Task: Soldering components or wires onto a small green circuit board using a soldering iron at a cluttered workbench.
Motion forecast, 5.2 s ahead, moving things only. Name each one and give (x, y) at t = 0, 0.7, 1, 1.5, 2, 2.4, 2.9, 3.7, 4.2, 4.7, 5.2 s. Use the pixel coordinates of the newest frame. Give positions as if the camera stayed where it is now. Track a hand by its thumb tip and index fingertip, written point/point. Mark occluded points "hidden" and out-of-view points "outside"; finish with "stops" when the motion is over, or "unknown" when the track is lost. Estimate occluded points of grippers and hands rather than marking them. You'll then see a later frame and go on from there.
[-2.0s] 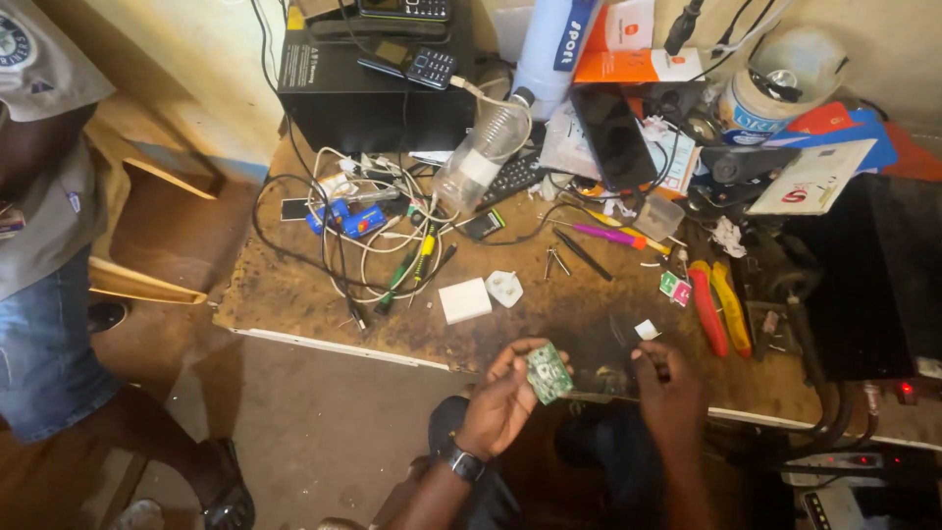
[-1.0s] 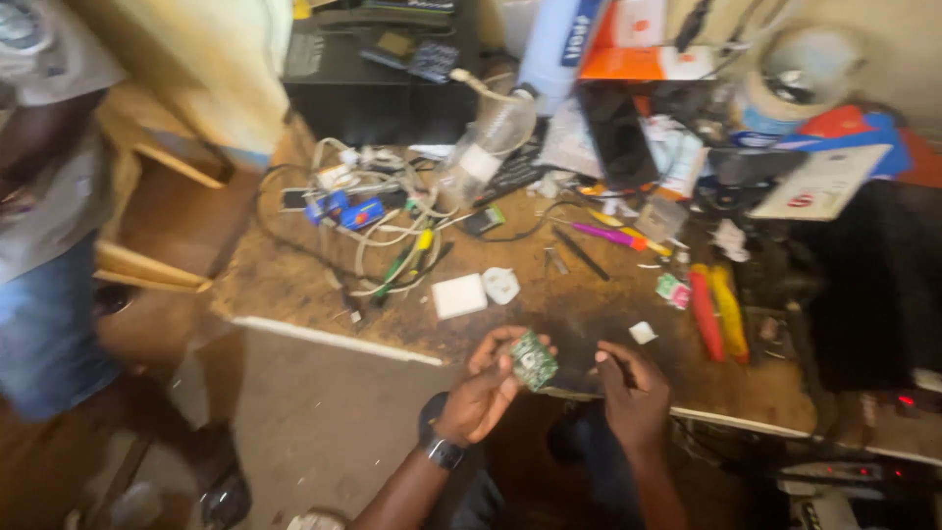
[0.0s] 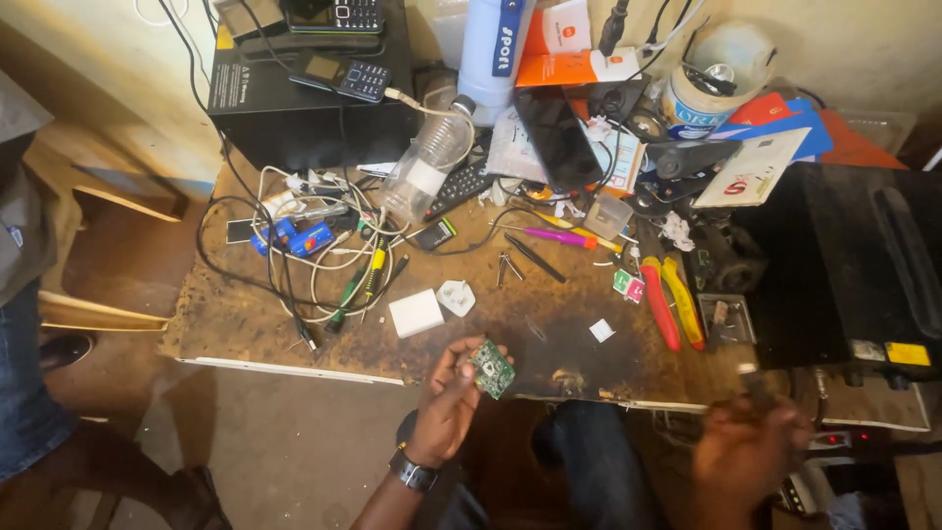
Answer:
small green circuit board: (493, 370) (503, 372) (493, 369) (501, 373) (505, 381) (500, 376) (495, 371) (483, 371) (469, 382) stops
black-handled soldering iron: (755, 389) (613, 352) (571, 323) (581, 324) (540, 371) (532, 356) (519, 354) (511, 370) (530, 407) (525, 414) (518, 411)
left hand: (471, 369)/(483, 344) (482, 376)/(494, 349) (472, 369)/(482, 344) (471, 370)/(489, 347) (487, 391)/(496, 360) (514, 393)/(496, 367) (480, 371)/(488, 363) (465, 365)/(471, 371) (453, 361)/(458, 364) stops
right hand: (768, 401)/(774, 407) (605, 344)/(609, 327) (557, 348)/(560, 325) (570, 347)/(575, 322) (526, 410)/(536, 386) (511, 395)/(524, 367) (505, 386)/(513, 364) (516, 410)/(535, 367) (545, 428)/(563, 415) (543, 431)/(554, 415) (534, 427)/(545, 415)

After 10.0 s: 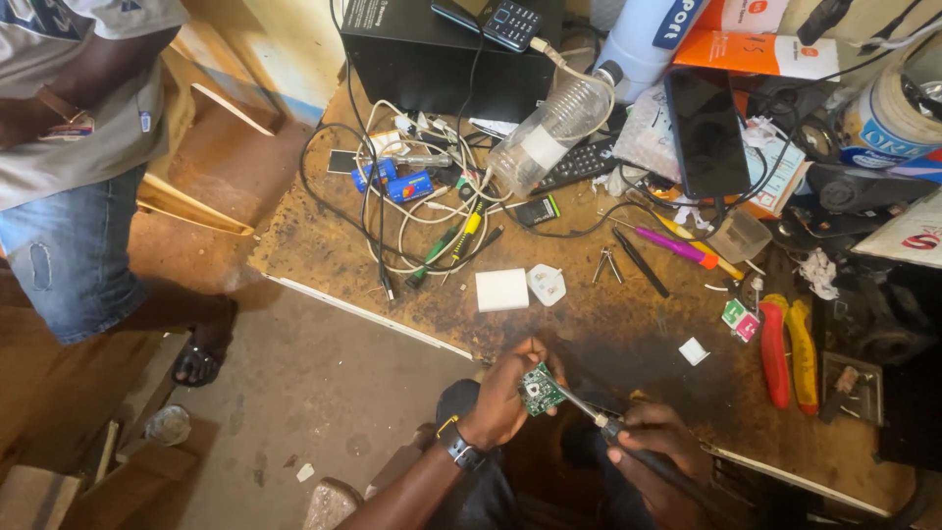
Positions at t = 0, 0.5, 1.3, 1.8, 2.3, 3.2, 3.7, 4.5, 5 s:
small green circuit board: (542, 389) (550, 376) (557, 360) stops
left hand: (536, 357)/(541, 367) (537, 349)/(544, 362) (530, 344)/(536, 348) (531, 344)/(538, 349) (536, 346)/(544, 349) stops

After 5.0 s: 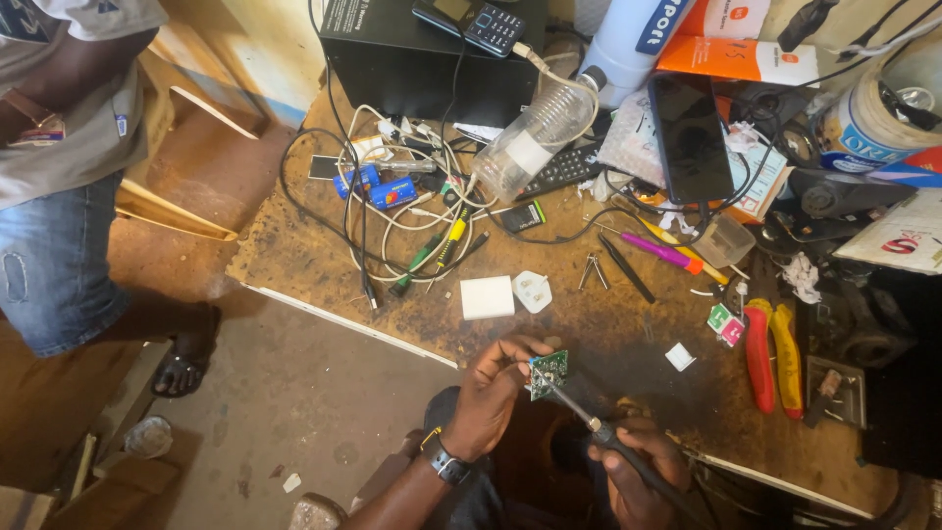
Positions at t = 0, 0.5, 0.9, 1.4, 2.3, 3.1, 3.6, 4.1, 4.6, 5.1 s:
black-handled soldering iron: (608, 437) (610, 439) (608, 439) (607, 440) (610, 442) (616, 438) (626, 438) stops
left hand: (528, 362)/(529, 364) (528, 362)/(530, 362) (529, 364)/(530, 364) (529, 362)/(529, 369) (529, 363)/(529, 366) (531, 367)/(533, 368) (543, 374)/(545, 372) (548, 376)/(552, 370) stops
right hand: (610, 456)/(623, 437) (609, 455)/(623, 436) (608, 457)/(620, 441) (606, 455)/(617, 439) (606, 463)/(619, 444) (617, 459)/(626, 435) (630, 459)/(637, 437) stops

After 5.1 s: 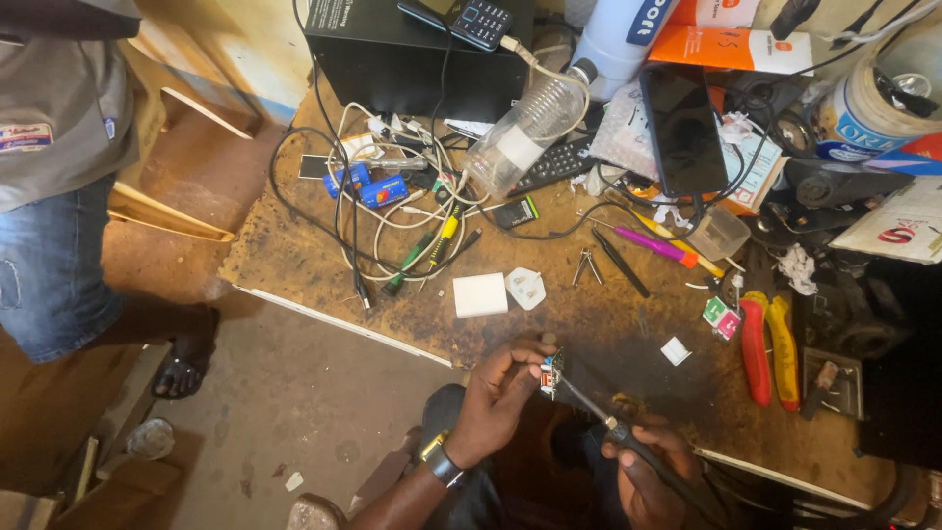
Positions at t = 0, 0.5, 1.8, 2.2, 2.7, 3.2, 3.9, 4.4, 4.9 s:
black-handled soldering iron: (624, 437) (622, 438) (619, 436) (620, 437) (620, 438) (621, 438) (620, 437) (622, 434) (633, 412)
left hand: (538, 366)/(548, 361) (539, 366)/(545, 365) (532, 365)/(543, 362) (537, 365)/(542, 366) (537, 366)/(541, 371) (537, 368)/(541, 370) (526, 373)/(542, 364) (541, 395)/(556, 351) (561, 396)/(552, 367)
right hand: (627, 457)/(634, 436) (626, 460)/(633, 436) (623, 454)/(632, 433) (623, 457)/(632, 435) (622, 458)/(632, 437) (623, 459)/(632, 439) (622, 458)/(629, 438) (623, 453)/(632, 433) (627, 435)/(642, 413)

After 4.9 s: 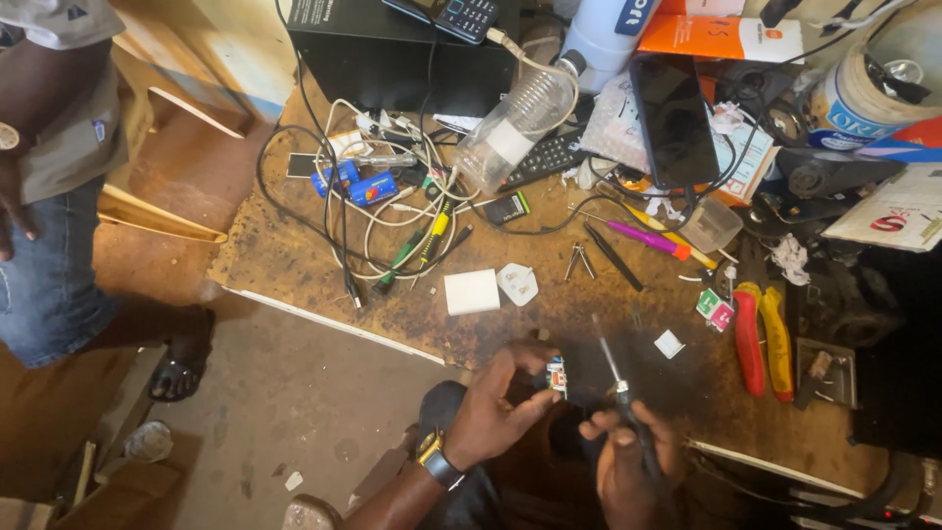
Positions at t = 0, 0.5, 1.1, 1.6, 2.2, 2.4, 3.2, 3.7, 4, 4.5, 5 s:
black-handled soldering iron: (629, 406) (616, 382) (629, 375) (629, 376) (638, 374) (637, 374) (629, 377) (611, 385) (616, 386) stops
left hand: (555, 392)/(545, 363) (554, 390)/(560, 382) (561, 397)/(559, 375) (562, 399)/(554, 370) (562, 403)/(557, 377) (560, 401)/(556, 384) (554, 392)/(550, 376) (531, 368)/(553, 353) (532, 365)/(559, 350) (533, 368)/(556, 355) (531, 369)/(555, 359)
right hand: (622, 430)/(637, 407) (583, 402)/(605, 390) (599, 393)/(624, 380) (596, 395)/(625, 379) (609, 391)/(642, 391) (615, 394)/(629, 385) (608, 399)/(624, 386) (589, 414)/(601, 397) (594, 414)/(606, 395) stops

